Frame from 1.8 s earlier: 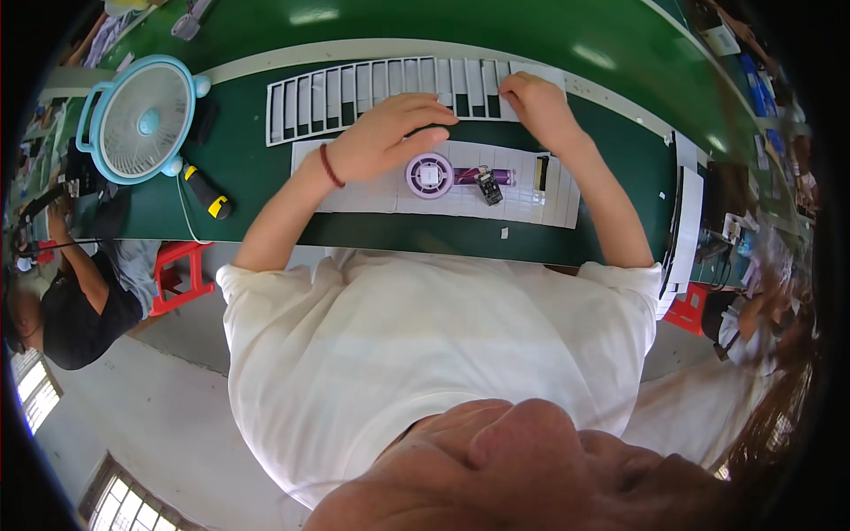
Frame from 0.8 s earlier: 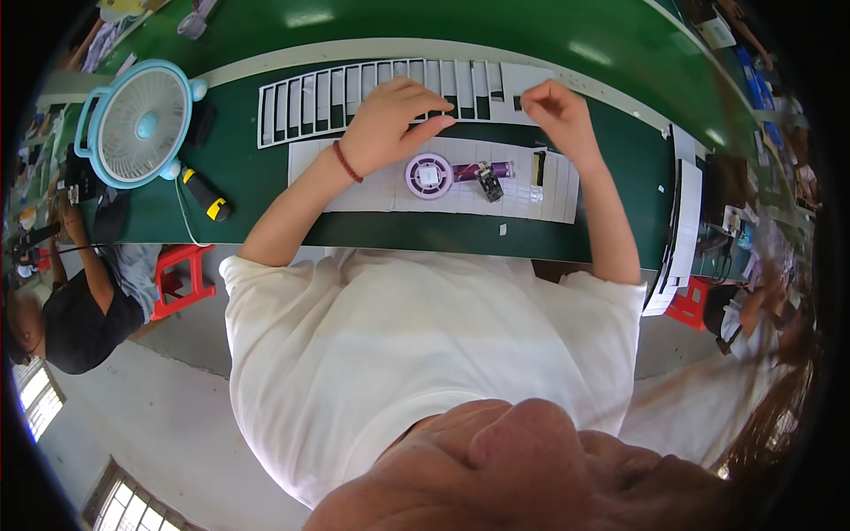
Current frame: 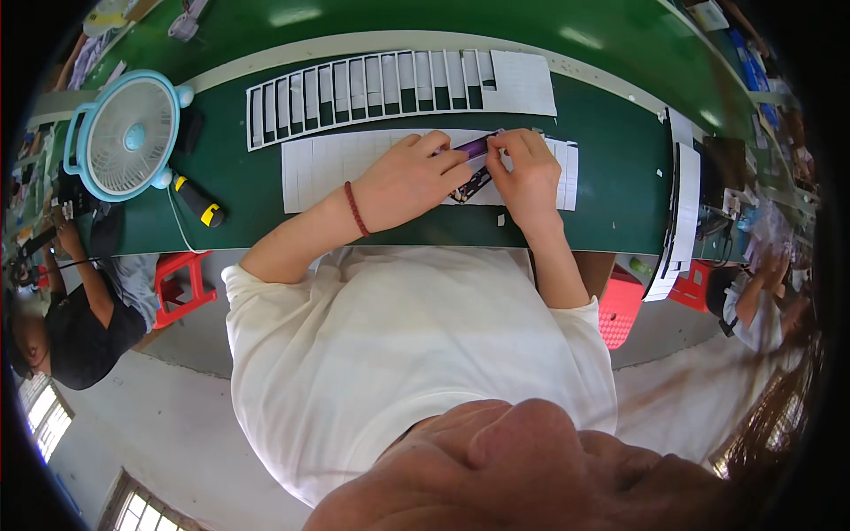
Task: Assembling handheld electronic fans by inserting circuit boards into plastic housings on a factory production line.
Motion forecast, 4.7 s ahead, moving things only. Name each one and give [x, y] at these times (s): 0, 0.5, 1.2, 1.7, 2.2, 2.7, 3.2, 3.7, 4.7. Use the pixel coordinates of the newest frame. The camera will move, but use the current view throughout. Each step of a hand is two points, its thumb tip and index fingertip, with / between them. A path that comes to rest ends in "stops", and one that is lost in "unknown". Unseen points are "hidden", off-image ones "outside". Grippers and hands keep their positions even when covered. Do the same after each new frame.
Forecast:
black circuit board: [471, 186] [471, 186] [471, 186] [496, 178] [505, 169] [492, 163] [483, 165] [483, 163] [473, 113]
left hand: [442, 189]/[459, 175] [448, 186]/[462, 173] [440, 184]/[454, 176] [443, 182]/[451, 166] [442, 174]/[452, 158] [436, 174]/[448, 165] [446, 173]/[462, 145] [441, 173]/[460, 161] [466, 157]/[469, 116]
right hand: [494, 148]/[498, 143] [510, 162]/[504, 150] [528, 175]/[532, 167] [541, 193]/[531, 177] [504, 192]/[506, 163] [504, 178]/[502, 156] [485, 181]/[480, 156] [488, 192]/[494, 161] [458, 205]/[448, 182]

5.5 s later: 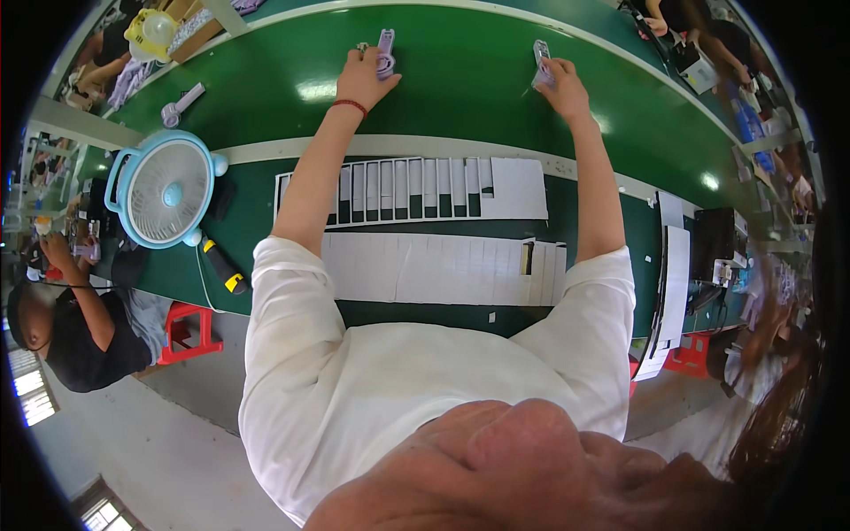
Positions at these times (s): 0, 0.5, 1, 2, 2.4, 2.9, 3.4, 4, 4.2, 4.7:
lilac handheld fan housing: [542, 66] [568, 132] stops
lilac handheld fan housing: [385, 56] [468, 159] [429, 247] [455, 251] [458, 256] [463, 259] [467, 252] [464, 253] [473, 264] [447, 266]
black circuit board: hidden [478, 138] [448, 268] [459, 306] stops
purple cylindrical battery: hidden [496, 175] [482, 305] [481, 237] [478, 244] [474, 257] [477, 249] [474, 252] [483, 263] [478, 262]
left hand: [395, 76]/[377, 48] [426, 156]/[461, 128] [411, 281]/[445, 238] [433, 278]/[447, 267] [438, 284]/[438, 282] [438, 288]/[449, 280] [439, 280]/[449, 273] [438, 282]/[446, 275] [443, 296]/[459, 285] [462, 228]/[474, 217]
right hand: [537, 85]/[542, 59] [464, 147]/[470, 104] [493, 320]/[476, 297] [492, 233]/[481, 227] [487, 251]/[478, 234] [493, 269]/[483, 253] [495, 264]/[487, 250] [490, 263]/[481, 255] [500, 222]/[494, 211] [491, 202]/[487, 195]

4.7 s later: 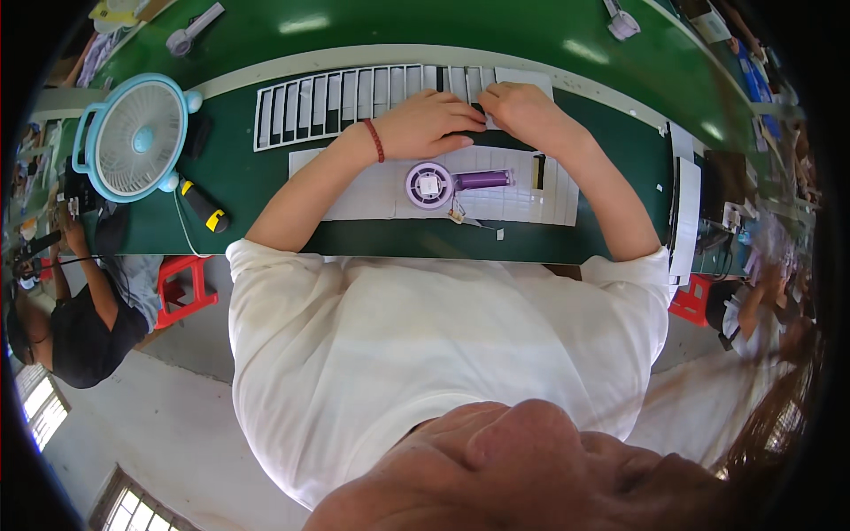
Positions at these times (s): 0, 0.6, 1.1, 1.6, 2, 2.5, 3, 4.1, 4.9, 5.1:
lilac handheld fan housing: [449, 183] [466, 186] [475, 172] [471, 172] [471, 170] [468, 168] [468, 168] [461, 178] [463, 182] [470, 178]
black circuit board: [475, 223] [475, 223] [475, 223] [475, 223] [475, 223] [475, 223] [475, 191] [488, 185] [476, 184] [521, 174]
left hand: [464, 141]/[478, 131] [445, 219]/[478, 185] [446, 220]/[468, 198] [446, 204]/[467, 191] [442, 203]/[466, 190] [439, 196]/[456, 190] [448, 190]/[455, 169] [443, 183]/[450, 171] [446, 188]/[463, 176] [457, 194]/[484, 147]
right hand: [495, 116]/[491, 108] [517, 166]/[520, 159] [501, 169]/[506, 163] [515, 176]/[508, 163] [519, 181]/[513, 171] [511, 169]/[510, 162] [488, 218]/[491, 182] [493, 198]/[491, 175] [484, 203]/[488, 180] [458, 219]/[471, 171]

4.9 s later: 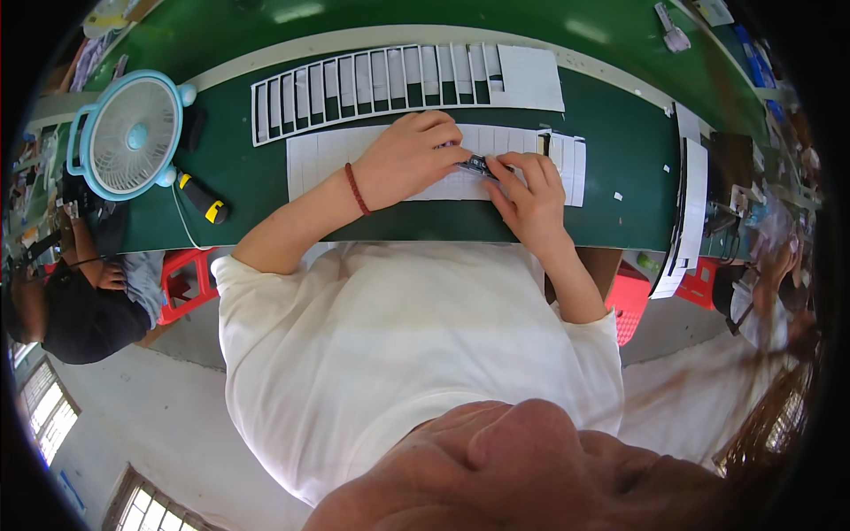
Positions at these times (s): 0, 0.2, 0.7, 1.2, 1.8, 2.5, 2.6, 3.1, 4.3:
lilac handheld fan housing: [466, 162] [475, 156] [553, 8] outside stops
lilac handheld fan housing: hidden outside outside outside [451, 151] [480, 170] [477, 171] [473, 154] [485, 157]
black circuit board: [479, 165] [525, 153] outside outside hidden hidden hidden hidden hidden
black circuit board: hidden hidden outside outside [462, 188] [503, 205] stops
purple cylindrical battery: hidden hidden outside outside [505, 225] [530, 133] [526, 136] [511, 146] [500, 156]
left hand: [449, 170]/[466, 157] [461, 175]/[487, 127] outside outside [424, 186]/[464, 150] [454, 173]/[471, 167] [458, 176]/[476, 168] [459, 172]/[467, 168] [461, 176]/[475, 172]
right hand: [489, 184]/[492, 161] [462, 201]/[474, 151] [544, 43]/[540, 9] [500, 12]/outside [496, 232]/[480, 206] [514, 141]/[502, 124] [513, 143]/[499, 130] [507, 157]/[508, 139] [515, 173]/[516, 156]

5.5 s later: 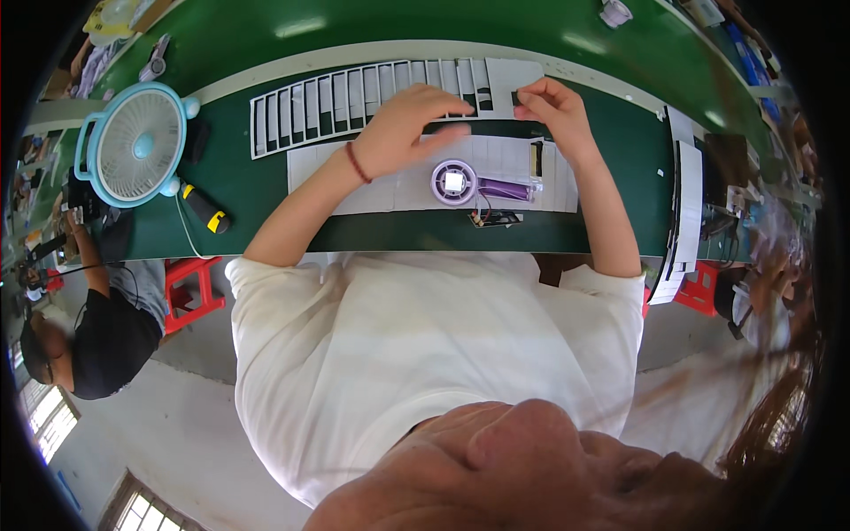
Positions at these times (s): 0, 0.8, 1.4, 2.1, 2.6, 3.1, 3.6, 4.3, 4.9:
lilac handheld fan housing: [473, 185] [473, 185] [473, 185] [474, 171] [480, 170] [481, 169] [478, 168] [467, 160] [471, 161]
black circuit board: [497, 219] [497, 219] [497, 219] [497, 219] [497, 219] [497, 219] [497, 219] [497, 219] [473, 195]
purple cylindrical battery: [505, 187] [505, 187] [505, 187] [489, 168] [487, 167] [489, 166] [487, 165] [476, 159] [487, 159]
left hand: [459, 148]/[471, 121] [467, 162]/[470, 153] [477, 158]/[481, 152] [447, 211]/[478, 190] [456, 205]/[478, 187] [457, 204]/[480, 187] [454, 198]/[475, 188] [436, 186]/[457, 180] [448, 180]/[458, 172]
right hand: [519, 95]/[515, 94] [496, 151]/[494, 139] [511, 178]/[508, 169] [518, 177]/[524, 166] [500, 169]/[505, 164] [511, 176]/[509, 165] [510, 171]/[506, 160] [503, 164]/[504, 158] [475, 201]/[482, 173]

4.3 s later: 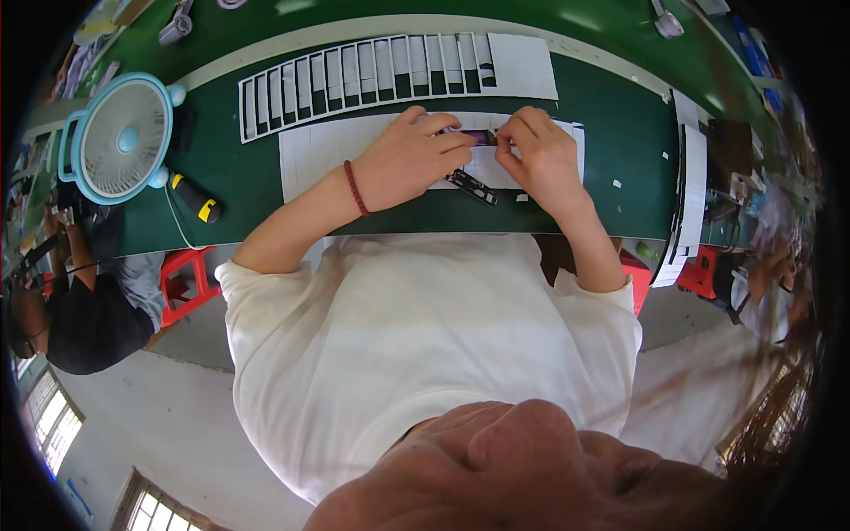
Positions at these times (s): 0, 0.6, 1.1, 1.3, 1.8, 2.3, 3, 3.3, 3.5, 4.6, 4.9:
lilac handheld fan housing: [469, 138] [472, 138] [474, 143] [461, 145] [462, 134] [454, 139] [456, 139] [459, 143] [469, 149] outside outside
lilac handheld fan housing: hidden hidden hidden hidden hidden hidden hidden hidden hidden outside [455, 25]
black circuit board: [473, 186] [481, 175] [492, 160] [508, 157] [507, 156] [488, 151] [478, 147] [472, 146] [483, 147] outside outside
left hand: [436, 166]/[459, 160] [450, 160]/[460, 151] [448, 157]/[461, 142] [448, 157]/[471, 128] [450, 148]/[452, 138] [443, 152]/[440, 143] [444, 154]/[461, 133] [444, 154]/[459, 139] [450, 162]/[465, 140] outside outside
right hand: [506, 143]/[508, 137] [478, 180]/[486, 151] [496, 173]/[483, 158] [504, 169]/[499, 139] [505, 169]/[508, 144] [493, 162]/[493, 139] [477, 161]/[475, 137] [484, 170]/[487, 143] [482, 172]/[489, 138] outside [436, 57]/[436, 16]

